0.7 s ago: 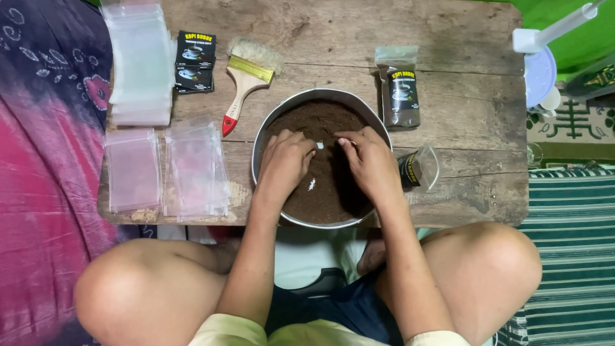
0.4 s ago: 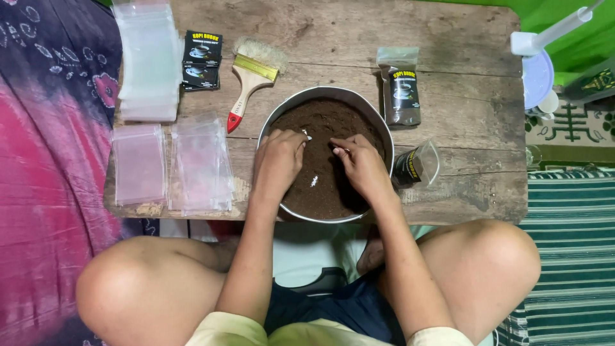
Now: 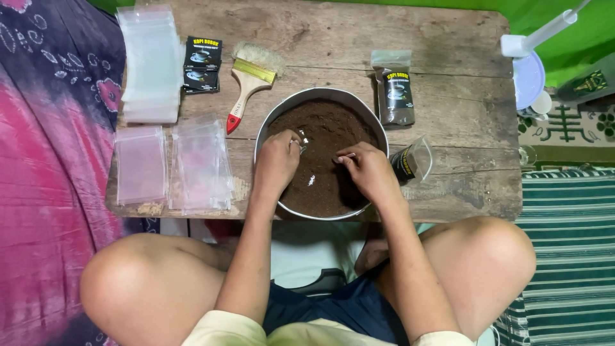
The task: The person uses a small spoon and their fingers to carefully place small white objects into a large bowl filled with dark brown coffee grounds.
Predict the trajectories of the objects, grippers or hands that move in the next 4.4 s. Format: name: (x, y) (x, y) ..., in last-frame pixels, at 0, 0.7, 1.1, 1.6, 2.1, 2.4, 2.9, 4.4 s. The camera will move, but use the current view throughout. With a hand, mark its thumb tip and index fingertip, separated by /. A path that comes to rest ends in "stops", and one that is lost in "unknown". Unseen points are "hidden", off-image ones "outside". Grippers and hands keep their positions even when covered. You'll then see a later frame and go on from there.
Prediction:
small spoon with pale handle: (301, 144) (306, 142) (304, 140) (316, 133) (357, 132) (382, 131) (415, 148) (311, 147)
left hand: (293, 145)/(299, 145) (295, 136)/(303, 134) (292, 134)/(298, 130) (303, 126)/(307, 124) (345, 126)/(348, 125) (372, 124)/(375, 123) (407, 152)/(413, 150) (304, 147)/(310, 145)
right hand: (341, 161)/(338, 156) (337, 158)/(332, 152) (333, 164)/(331, 147) (349, 151)/(361, 112) (416, 165)/(448, 119) (389, 165)/(427, 120) (384, 158)/(402, 132) (340, 155)/(345, 121)

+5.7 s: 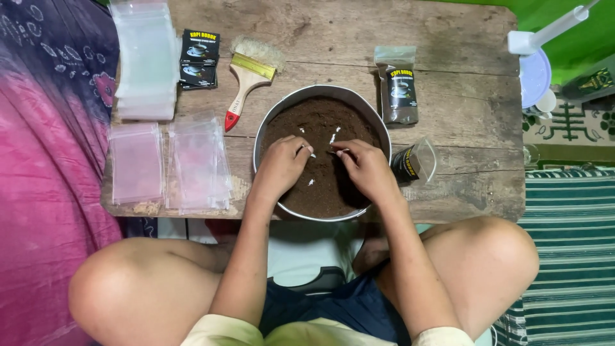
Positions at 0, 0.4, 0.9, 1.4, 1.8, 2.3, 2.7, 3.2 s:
small spoon with pale handle: (310, 153) (312, 170) (308, 141) (318, 153) (308, 145) (306, 139) (307, 134) (302, 135)
small metal spoon: (335, 153) (336, 170) (347, 145) (341, 149) (338, 152) (341, 158) (337, 166) (347, 158)
left hand: (305, 150)/(309, 155) (308, 162)/(315, 167) (304, 136)/(309, 138) (312, 145)/(317, 147) (296, 137)/(304, 137) (295, 132)/(302, 130) (295, 128)/(302, 126) (290, 129)/(297, 128)
right hand: (342, 155)/(331, 146) (339, 167)/(332, 161) (350, 148)/(345, 141) (341, 150)/(334, 143) (341, 156)/(336, 150) (342, 162)/(342, 145) (345, 167)/(341, 163) (353, 164)/(350, 154)

